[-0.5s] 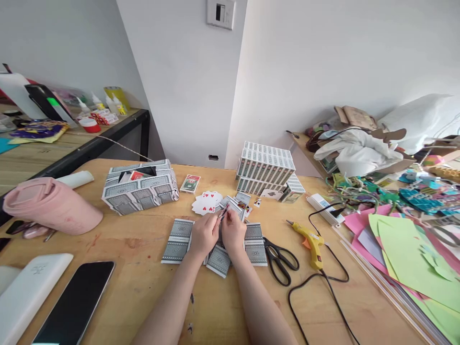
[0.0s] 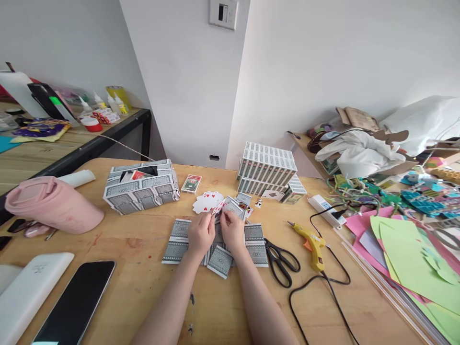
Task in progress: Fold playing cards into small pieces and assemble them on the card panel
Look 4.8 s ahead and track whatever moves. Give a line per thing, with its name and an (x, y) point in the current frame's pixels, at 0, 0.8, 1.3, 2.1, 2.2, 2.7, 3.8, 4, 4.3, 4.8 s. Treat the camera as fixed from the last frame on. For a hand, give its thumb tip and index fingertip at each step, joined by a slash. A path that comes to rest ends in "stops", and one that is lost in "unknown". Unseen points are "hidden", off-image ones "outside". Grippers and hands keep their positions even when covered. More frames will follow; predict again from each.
red hearts playing card: (218, 213) (220, 210) (220, 214) (210, 221) (210, 221) (209, 226) (207, 224) (209, 217) (215, 213) (215, 215)
left hand: (213, 217)/(215, 216) (216, 218)/(216, 221) (213, 213)/(210, 223) (215, 214)/(216, 212) (219, 217)/(218, 211) (215, 213)/(213, 208) (213, 212)/(213, 212) (211, 208)/(212, 205) (208, 211)/(207, 202) (208, 212)/(209, 202)
right hand: (223, 214)/(219, 213) (226, 215)/(224, 213) (229, 208)/(218, 206) (217, 216)/(216, 228) (216, 217)/(216, 230) (215, 218)/(217, 232) (214, 223)/(214, 233) (217, 215)/(213, 221) (221, 213)/(217, 208) (223, 213)/(222, 202)

